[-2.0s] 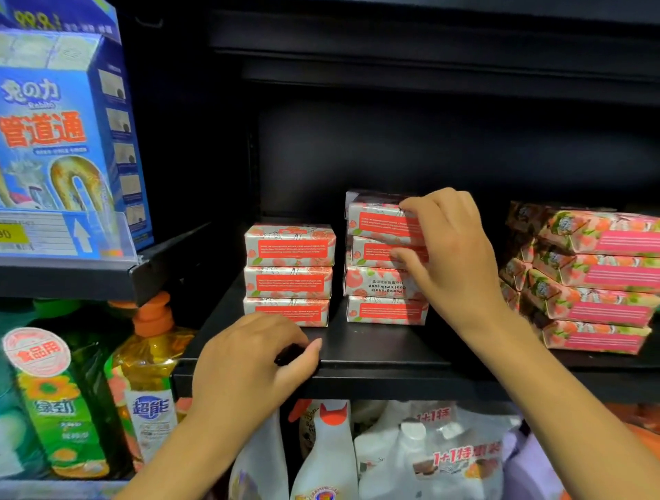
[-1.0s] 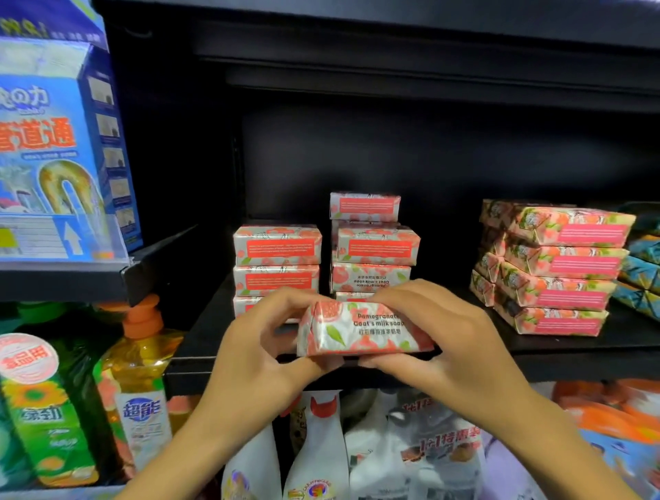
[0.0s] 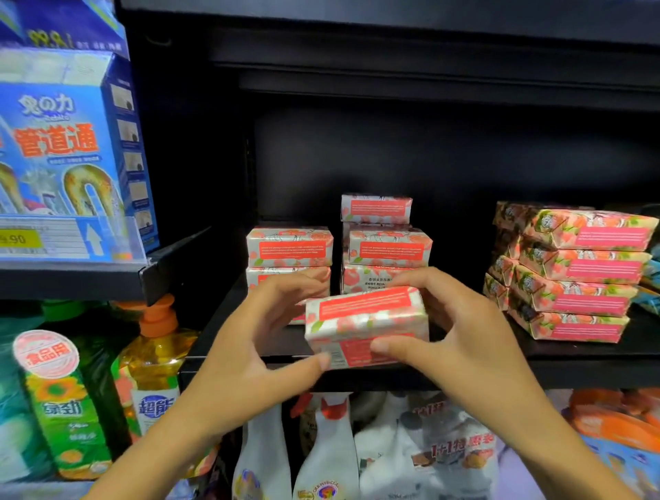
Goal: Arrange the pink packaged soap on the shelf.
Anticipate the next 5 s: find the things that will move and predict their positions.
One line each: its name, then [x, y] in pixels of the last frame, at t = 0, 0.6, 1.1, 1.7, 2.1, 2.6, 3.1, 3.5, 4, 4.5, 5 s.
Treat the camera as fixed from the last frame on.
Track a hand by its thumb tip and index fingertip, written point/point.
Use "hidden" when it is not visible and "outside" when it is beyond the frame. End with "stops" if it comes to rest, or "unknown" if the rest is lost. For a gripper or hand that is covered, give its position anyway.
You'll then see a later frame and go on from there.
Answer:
pink pomegranate soap bar: [366, 326] [314, 287] [285, 218] stops
pink pomegranate soap bar: [389, 247] [389, 247] [389, 247] [389, 247] [381, 249] [354, 304] [360, 316] [354, 308] [356, 336] [348, 322] [291, 328]
left hand: [335, 356]/[330, 283] [312, 334]/[287, 259] [287, 225]/[258, 206] [274, 274]/[260, 234] [312, 351]/[317, 349] [307, 301]/[335, 307] [338, 325]/[343, 289] [351, 342]/[343, 282] [364, 379]/[341, 287] [340, 333]/[343, 303] [302, 340]/[278, 290]
right hand: [365, 345]/[380, 288] [373, 322]/[382, 268] [337, 375]/[333, 342] [353, 350]/[349, 326] [369, 278]/[380, 229] [370, 316]/[365, 290] [368, 321]/[382, 244] [378, 318]/[373, 288] [363, 347]/[364, 267] [351, 331]/[369, 295] [341, 385]/[338, 338]

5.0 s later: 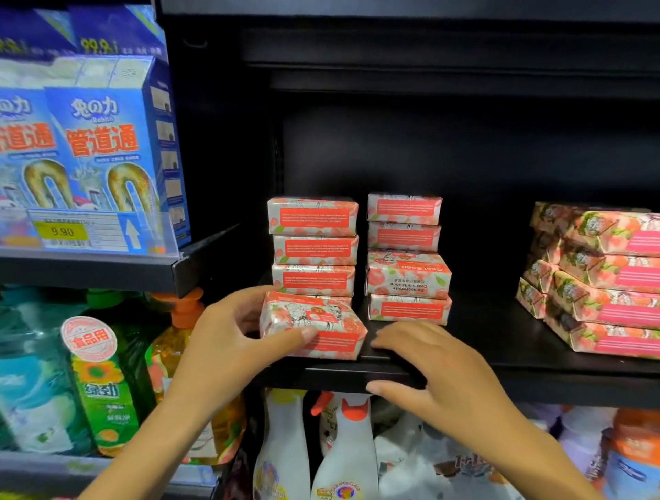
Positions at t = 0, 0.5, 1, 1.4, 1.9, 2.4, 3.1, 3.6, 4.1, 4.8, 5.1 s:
pink pomegranate soap bar: [313, 326] [319, 327] [313, 316] [298, 320] stops
pink pomegranate soap bar: [408, 275] [408, 275] [408, 275] [402, 276] [404, 298] [362, 318] [376, 320] [381, 314] [318, 294] [299, 285] [301, 279]
left hand: [324, 338]/[302, 288] [329, 344]/[316, 321] [313, 340]/[309, 312] [348, 348]/[330, 348] [334, 317]/[342, 338] [375, 351]/[342, 295] [371, 372]/[356, 288] [374, 380]/[335, 252] [317, 342]/[300, 275] [288, 302]/[271, 264] [299, 307]/[273, 278]
right hand: [362, 386]/[360, 338] [368, 387]/[370, 350] [368, 384]/[361, 340] [397, 301]/[401, 251] [429, 308]/[420, 276] [379, 351]/[394, 270] [387, 346]/[399, 281] [385, 341]/[405, 284] [375, 335]/[383, 283] [369, 375]/[366, 354] [381, 351]/[375, 332]

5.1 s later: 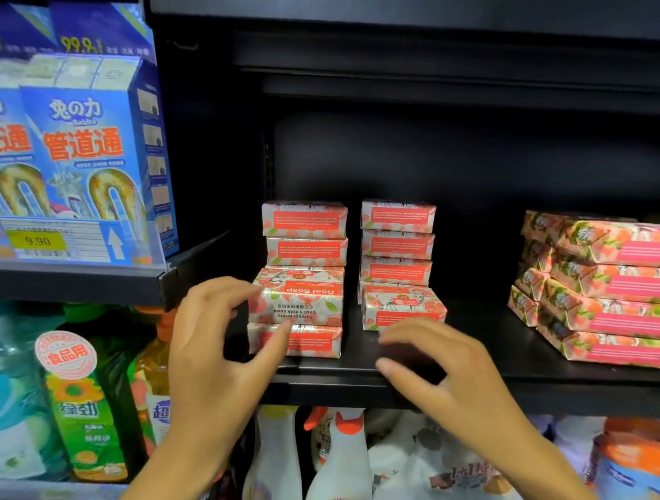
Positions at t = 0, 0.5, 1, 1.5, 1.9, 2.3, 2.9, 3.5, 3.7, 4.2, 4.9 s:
pink pomegranate soap bar: [403, 308] [401, 318] [425, 309] [384, 331] [380, 335] [355, 336] [365, 308] [331, 309] [304, 263] stops
left hand: [293, 320]/[265, 289] [346, 362]/[336, 373] [345, 358]/[344, 367] [386, 357]/[352, 302] [387, 409]/[348, 287] [377, 378]/[332, 290] [357, 379]/[319, 260] [329, 340]/[302, 264] [305, 282]/[277, 231] [294, 269]/[274, 234] [396, 356]/[381, 349]
right hand: [377, 364]/[371, 344] [397, 334]/[396, 302] [404, 339]/[422, 266] [398, 375]/[399, 269] [416, 337]/[405, 307] [376, 374]/[383, 271] [367, 359]/[392, 289] [375, 338]/[386, 280] [367, 365]/[365, 323] [384, 388]/[356, 338] [405, 252]/[417, 225]

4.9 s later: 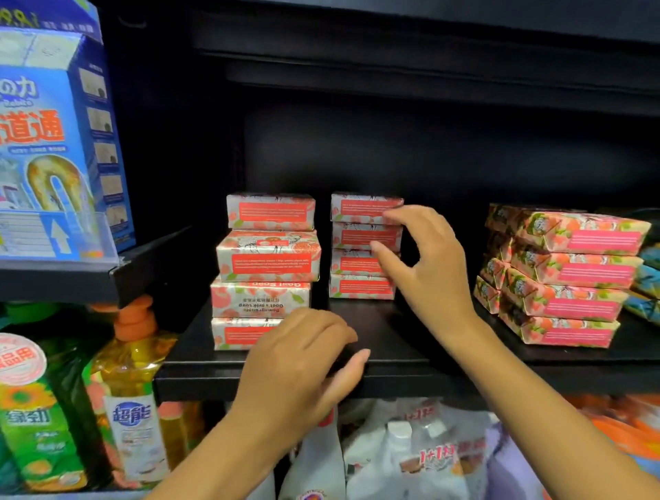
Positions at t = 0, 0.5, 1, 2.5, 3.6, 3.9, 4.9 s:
pink pomegranate soap bar: [366, 208] [365, 211] [393, 232] [386, 316] [323, 284] [279, 214] [269, 222]
left hand: [362, 346]/[348, 340] [366, 347]/[343, 362] [351, 304]/[361, 300] [388, 367]/[350, 251] [327, 324]/[299, 238] [286, 226]/[248, 176] [361, 348]/[362, 343]
right hand: [372, 243]/[385, 217] [381, 233]/[388, 218] [409, 246]/[424, 220] [385, 365]/[392, 267] [359, 320]/[368, 267] [351, 371]/[347, 324] [385, 257]/[399, 229]

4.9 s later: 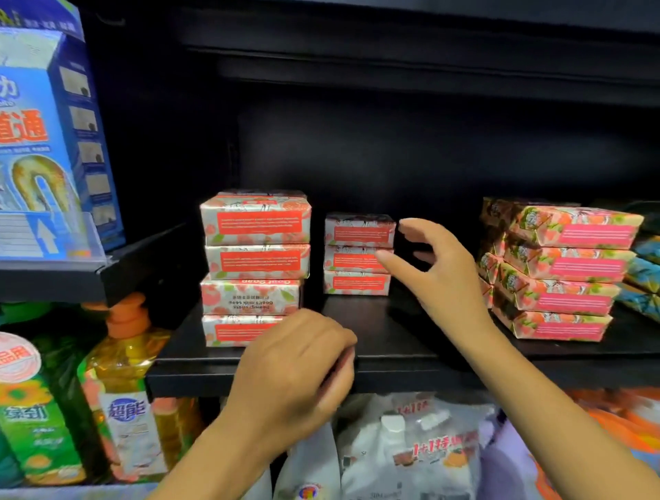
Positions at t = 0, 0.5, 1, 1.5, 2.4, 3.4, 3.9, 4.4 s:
pink pomegranate soap bar: [359, 231] [358, 231] [360, 233] [411, 285] [360, 310] [283, 346] [268, 361] [268, 350]
left hand: [349, 344]/[350, 340] [371, 355]/[361, 363] [372, 358]/[364, 365] [350, 293]/[373, 308] [376, 371]/[337, 265] [289, 393]/[262, 304] [272, 389]/[255, 328] [262, 371]/[256, 324]
right hand: [375, 254]/[389, 225] [360, 237]/[378, 211] [357, 251]/[382, 223] [402, 323]/[437, 241] [377, 372]/[382, 248] [334, 365]/[344, 287] [316, 390]/[314, 321] [317, 394]/[316, 323]

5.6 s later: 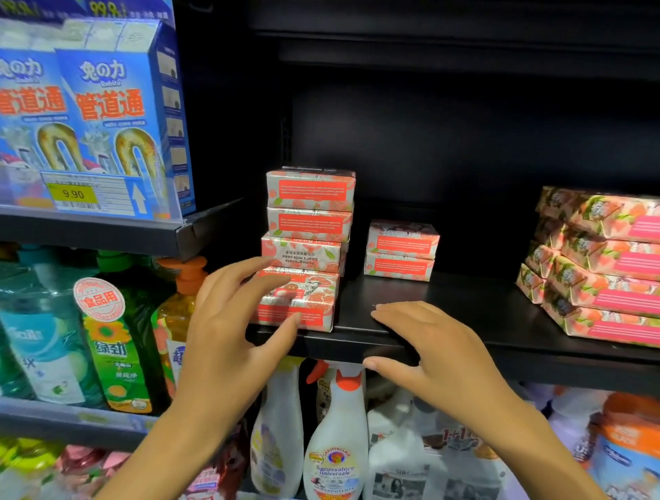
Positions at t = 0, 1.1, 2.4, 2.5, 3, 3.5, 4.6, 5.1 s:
pink pomegranate soap bar: [402, 240] [402, 246] [424, 272] [415, 278] [386, 276] [354, 274] [297, 264] [297, 264]
left hand: [302, 313]/[288, 280] [429, 336]/[412, 337] [397, 301]/[391, 238] [393, 307]/[381, 235] [376, 311]/[369, 230] [330, 293]/[330, 230] [315, 293]/[308, 266] [416, 330]/[397, 337]
right hand: [360, 358]/[361, 302] [422, 267]/[421, 234] [422, 295]/[450, 255] [435, 288]/[455, 256] [412, 330]/[424, 223] [372, 288]/[380, 235] [379, 333]/[374, 305] [402, 288]/[401, 247]

